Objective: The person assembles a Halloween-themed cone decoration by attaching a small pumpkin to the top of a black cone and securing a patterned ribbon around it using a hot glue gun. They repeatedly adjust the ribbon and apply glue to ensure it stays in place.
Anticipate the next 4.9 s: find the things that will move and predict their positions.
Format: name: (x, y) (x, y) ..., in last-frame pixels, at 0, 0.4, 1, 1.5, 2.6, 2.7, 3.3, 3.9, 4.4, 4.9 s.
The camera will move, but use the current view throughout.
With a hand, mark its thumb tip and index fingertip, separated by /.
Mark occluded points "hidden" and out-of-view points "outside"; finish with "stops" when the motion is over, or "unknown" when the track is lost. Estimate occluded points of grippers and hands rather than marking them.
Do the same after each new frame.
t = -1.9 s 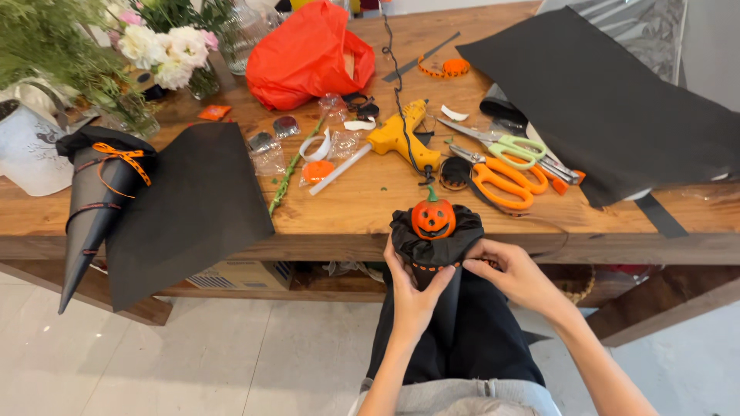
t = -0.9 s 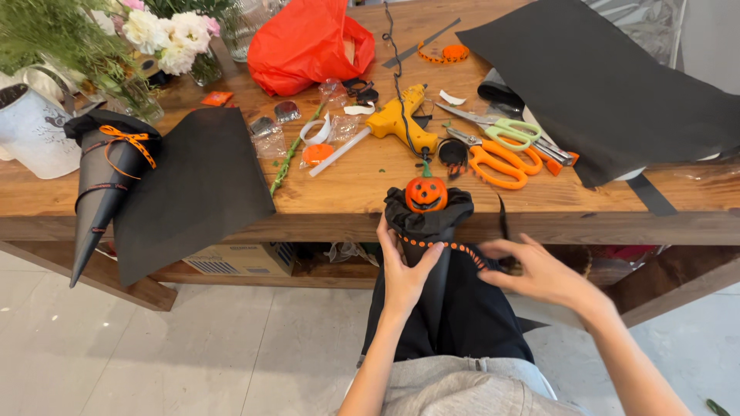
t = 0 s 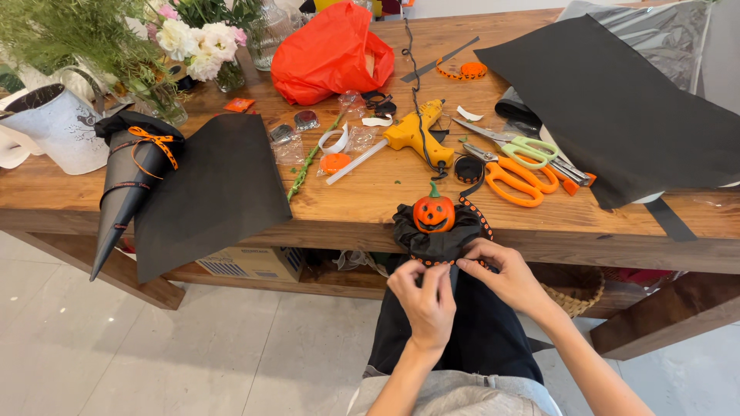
black ribbon with orange dots: (451, 262) (464, 265) (463, 287) (457, 281) (457, 286) (457, 288) (449, 285) (442, 299) stops
yellow hot glue gun: (416, 134) (416, 134) (416, 134) (416, 117) outside outside (633, 159) (557, 226) (530, 232) (526, 233)
left hand: (443, 266)/(447, 265) (455, 272)/(460, 263) (449, 271)/(455, 269) (447, 268)/(453, 265) (443, 270)/(450, 267) (445, 274)/(449, 269) (445, 262)/(445, 264) (431, 277)/(437, 280) stops
right hand: (460, 264)/(463, 270) (470, 276)/(467, 279) (497, 133)/(489, 153) (422, 152)/(432, 125) outside outside (648, 157)/(615, 119) (546, 244)/(553, 248) (537, 249)/(548, 244) (536, 253)/(546, 245)

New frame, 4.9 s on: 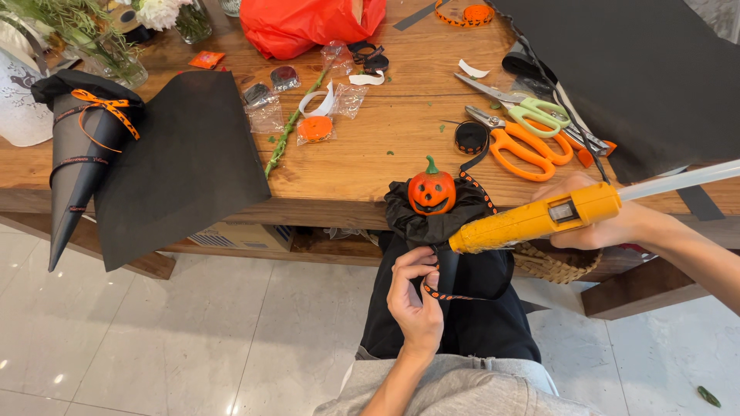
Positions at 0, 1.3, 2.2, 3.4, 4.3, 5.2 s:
black paper cone with pumpkin top: (436, 229) (435, 229) (432, 227) (437, 229) (440, 231) (454, 217)
black ribbon with orange dots: (441, 296) (441, 297) (446, 291) (461, 282) (457, 260) (475, 240)
yellow hot glue gun: (541, 217) (537, 226) (480, 61) (497, 73) stops
left hand: (430, 269)/(435, 272) (432, 270)/(436, 274) (433, 263)/(435, 267) (453, 266)/(460, 267) (469, 256)/(411, 235) (485, 254)/(438, 211)
right hand: (549, 238)/(563, 230) (547, 240)/(558, 236) (474, 92)/(506, 52) (464, 267)/(455, 265) (471, 269)/(463, 263) (493, 250)/(488, 246)

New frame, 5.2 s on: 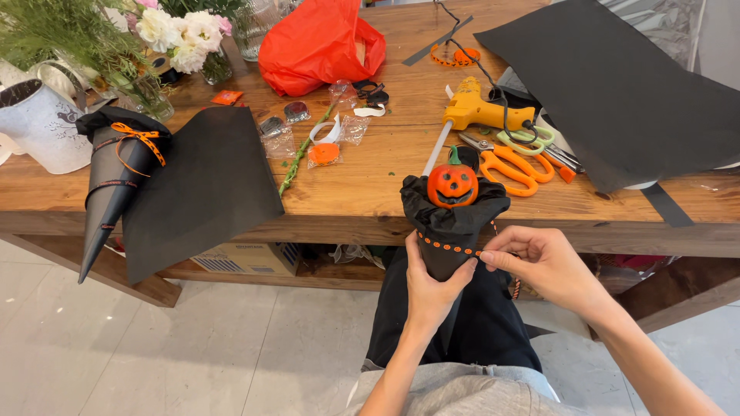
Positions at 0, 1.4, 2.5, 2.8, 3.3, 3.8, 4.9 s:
black paper cone with pumpkin top: (449, 231) (439, 239) (442, 207) (430, 201) (406, 176) (440, 186) (470, 191)
black ribbon with orange dots: (468, 251) (488, 246) (453, 216) (456, 209) (429, 183) (456, 195) (492, 199)
left hand: (477, 264)/(434, 227) (452, 255)/(411, 213) (452, 199)/(405, 185) (434, 198)/(405, 175) (408, 180)/(401, 166) (454, 189)/(421, 155) (441, 186)/(449, 157)
right hand: (484, 258)/(479, 256) (473, 254)/(470, 249) (458, 209)/(461, 208) (555, 161)/(539, 176) (601, 149)/(586, 151) (462, 201)/(467, 190) (510, 193)/(497, 186)

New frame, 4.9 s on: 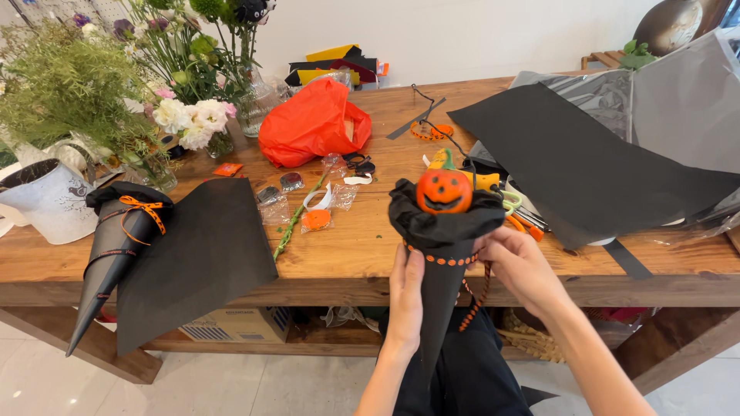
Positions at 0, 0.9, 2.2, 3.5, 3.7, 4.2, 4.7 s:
black paper cone with pumpkin top: (443, 254) (452, 252) (556, 235) (525, 224) (530, 218) (514, 202) (517, 209)
black ribbon with orange dots: (465, 260) (470, 259) (504, 247) (467, 225) (470, 227) (481, 240) (460, 229)
left hand: (416, 251)/(423, 225) (434, 249)/(429, 220) (492, 258)/(492, 258) (435, 232)/(434, 240) (446, 244)/(444, 250) (502, 272)/(493, 286) (440, 247)/(445, 240)
right hand: (480, 254)/(468, 248) (474, 245)/(460, 237) (562, 263)/(517, 245) (512, 256)/(519, 222) (511, 244)/(526, 214) (493, 224)/(513, 205) (498, 238)/(501, 216)

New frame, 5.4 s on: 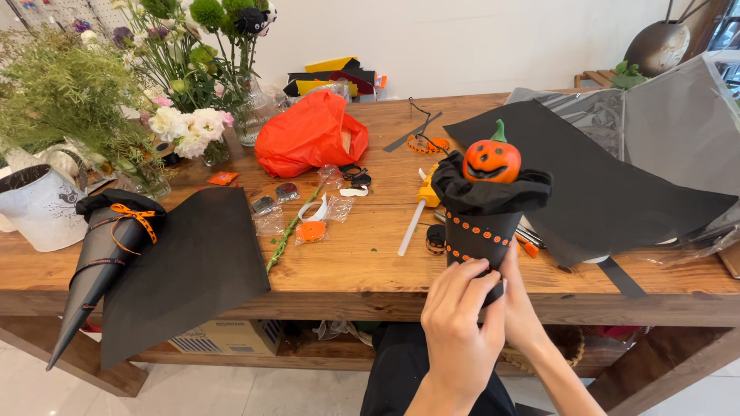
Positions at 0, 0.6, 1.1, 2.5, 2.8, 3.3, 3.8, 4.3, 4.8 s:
black paper cone with pumpkin top: (482, 230) (485, 228) (450, 238) (439, 251) (436, 253) (453, 252) (516, 261) (435, 260) (443, 265)
black ribbon with orange dots: (460, 255) (469, 253) (453, 273) (444, 293) (424, 290) (451, 291) (478, 300) (436, 318) (449, 294)
left hand: (494, 284)/(496, 277) (506, 316)/(516, 311) (446, 266)/(448, 240) (410, 268)/(418, 243) (448, 289)/(435, 254) (473, 302)/(419, 244) (507, 314)/(463, 267) (412, 281)/(461, 284) (415, 280)/(463, 337)
right hand: (489, 279)/(494, 237) (489, 261)/(481, 237) (462, 270)/(462, 223) (461, 289)/(440, 279) (462, 286)/(442, 274) (471, 278)/(465, 299) (486, 287)/(489, 287) (481, 281)/(450, 248) (462, 298)/(432, 268)

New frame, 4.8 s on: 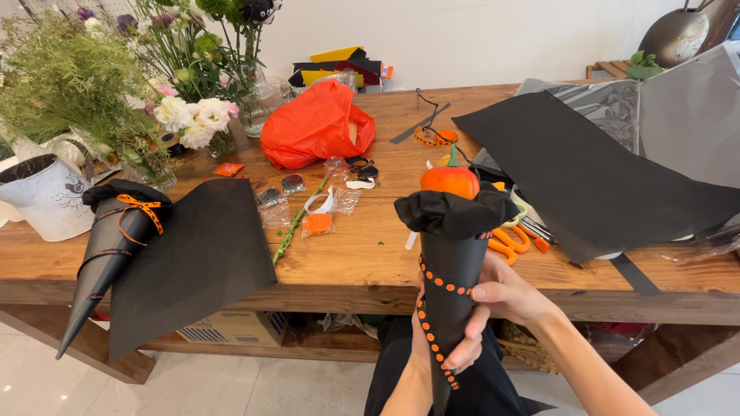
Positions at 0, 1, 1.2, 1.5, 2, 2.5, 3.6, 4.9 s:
black paper cone with pumpkin top: (452, 260) (435, 269) (423, 266) (420, 263) (405, 248) (396, 244) (376, 215) (344, 178)
black ribbon with orange dots: (458, 289) (449, 289) (441, 284) (442, 286) (423, 274) (439, 278) (418, 329) (391, 278)
yellow hot glue gun: (497, 186) (497, 186) (497, 186) (497, 186) (497, 186) (497, 186) (450, 176) (466, 196)
left hand: (423, 275)/(471, 332) (435, 273)/(433, 250) (418, 267)/(427, 269) (417, 266)/(425, 263) (405, 256)/(403, 239) (402, 252)/(388, 226) (361, 222)/(399, 207) (339, 181)/(353, 186)
right hand: (472, 294)/(441, 263) (459, 277)/(458, 243) (469, 282)/(457, 264) (454, 297)/(454, 297) (453, 261)/(441, 270) (457, 270)/(452, 286) (472, 185)/(458, 164) (465, 226)/(443, 216)

